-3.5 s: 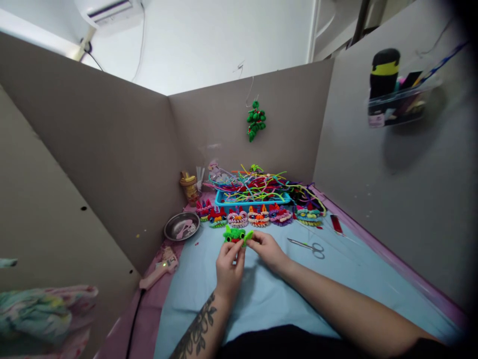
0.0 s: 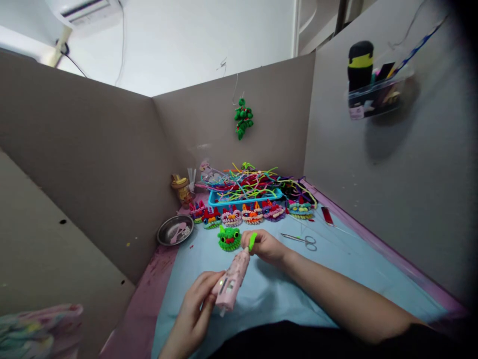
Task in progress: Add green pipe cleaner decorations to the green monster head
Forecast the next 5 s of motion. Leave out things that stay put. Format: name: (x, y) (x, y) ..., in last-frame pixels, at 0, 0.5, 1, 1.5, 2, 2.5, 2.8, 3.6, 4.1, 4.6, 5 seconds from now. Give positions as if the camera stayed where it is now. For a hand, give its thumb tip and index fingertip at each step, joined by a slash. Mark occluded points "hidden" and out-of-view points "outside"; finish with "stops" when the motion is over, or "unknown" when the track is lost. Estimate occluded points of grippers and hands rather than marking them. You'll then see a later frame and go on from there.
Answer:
pink hot glue gun: (233, 278) (236, 278) (236, 280) (238, 285) (231, 278) (231, 277) (229, 276) (229, 278) (218, 270) (158, 271) (157, 274)
left hand: (215, 295)/(226, 275) (216, 296)/(227, 275) (217, 296)/(227, 273) (216, 299)/(228, 279) (211, 293)/(222, 273) (212, 292)/(223, 274) (210, 292)/(221, 275) (212, 293)/(223, 277) (199, 285)/(208, 268) (154, 279)/(155, 274) (223, 264)/(223, 265)
right hand: (249, 250)/(250, 251) (249, 251)/(249, 253) (245, 252)/(247, 252) (245, 252)/(245, 253) (245, 245)/(245, 246) (244, 249)/(243, 250) (244, 250)/(244, 250) (244, 248)/(245, 249) (245, 241)/(246, 243) (243, 240)/(246, 243) (241, 243)/(240, 244)

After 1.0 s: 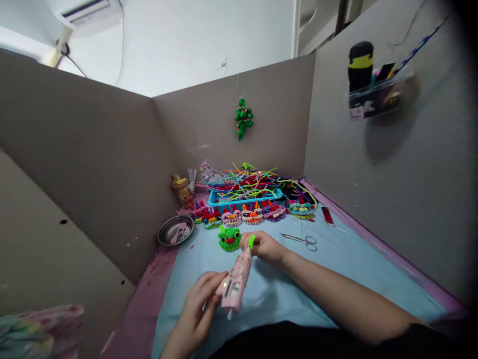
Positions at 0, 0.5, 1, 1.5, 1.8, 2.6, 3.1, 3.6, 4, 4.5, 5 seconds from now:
lime green pipe cleaner piece: (252, 241) (248, 243) (248, 237) (246, 240) (246, 241) (248, 239) (247, 234) (247, 234) (245, 238) (242, 244) (243, 250)
pink hot glue gun: (237, 280) (238, 285) (232, 279) (231, 278) (229, 277) (229, 278) (219, 270) (158, 271) stops
left hand: (218, 297)/(228, 274) (217, 299)/(228, 279) (211, 293)/(222, 274) (212, 293)/(223, 275) (211, 293)/(221, 275) (212, 293)/(224, 278) (199, 285)/(208, 269) (154, 279)/(155, 275) (223, 264)/(223, 266) (236, 248)/(234, 250) (237, 252)/(234, 256)
right hand: (246, 252)/(247, 253) (245, 253)/(246, 253) (245, 245)/(245, 247) (244, 249)/(244, 250) (245, 250)/(245, 251) (245, 249)/(245, 250) (245, 242)/(246, 244) (244, 241)/(246, 244) (241, 243)/(240, 244) (238, 248)/(237, 249) (238, 253)/(236, 253)

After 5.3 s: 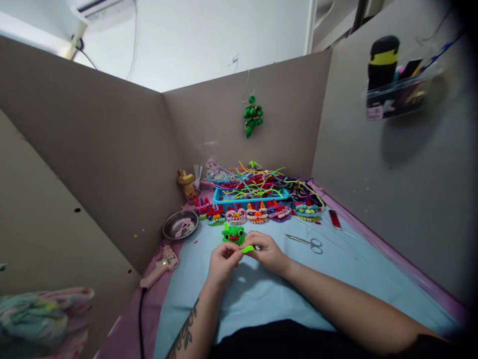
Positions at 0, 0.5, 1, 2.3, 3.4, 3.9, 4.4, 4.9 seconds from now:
lime green pipe cleaner piece: (249, 249) (248, 248) (246, 246) (246, 244) (242, 241) (242, 244) stops
left hand: (242, 252)/(238, 254) (241, 251)/(236, 253) (240, 249)/(236, 249) (241, 247)/(239, 246) stops
right hand: (243, 252)/(240, 250) (242, 254)/(240, 253) (242, 250)/(240, 251) (244, 246)/(240, 245) (249, 241)/(246, 240) (253, 244)/(246, 243) (254, 248)/(244, 245) (253, 248)/(245, 246)

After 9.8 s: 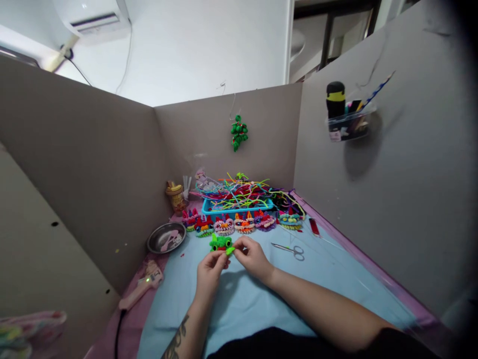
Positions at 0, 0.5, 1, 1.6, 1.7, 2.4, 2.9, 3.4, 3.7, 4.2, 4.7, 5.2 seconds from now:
lime green pipe cleaner piece: (230, 250) (231, 252) (230, 251) (230, 255) (232, 255) (234, 263) (231, 258) (230, 255) (231, 256) (228, 256) (228, 251) (232, 254)
right hand: (236, 251)/(235, 252) (235, 253)/(235, 254) (237, 251)/(234, 252) (240, 255)/(236, 259) (240, 256)/(237, 260) (245, 263)/(242, 268) (238, 257)/(238, 260) (239, 255)/(237, 258) (240, 256)/(238, 258) (233, 254)/(234, 255) (236, 251)/(234, 246) (239, 253)/(234, 252)

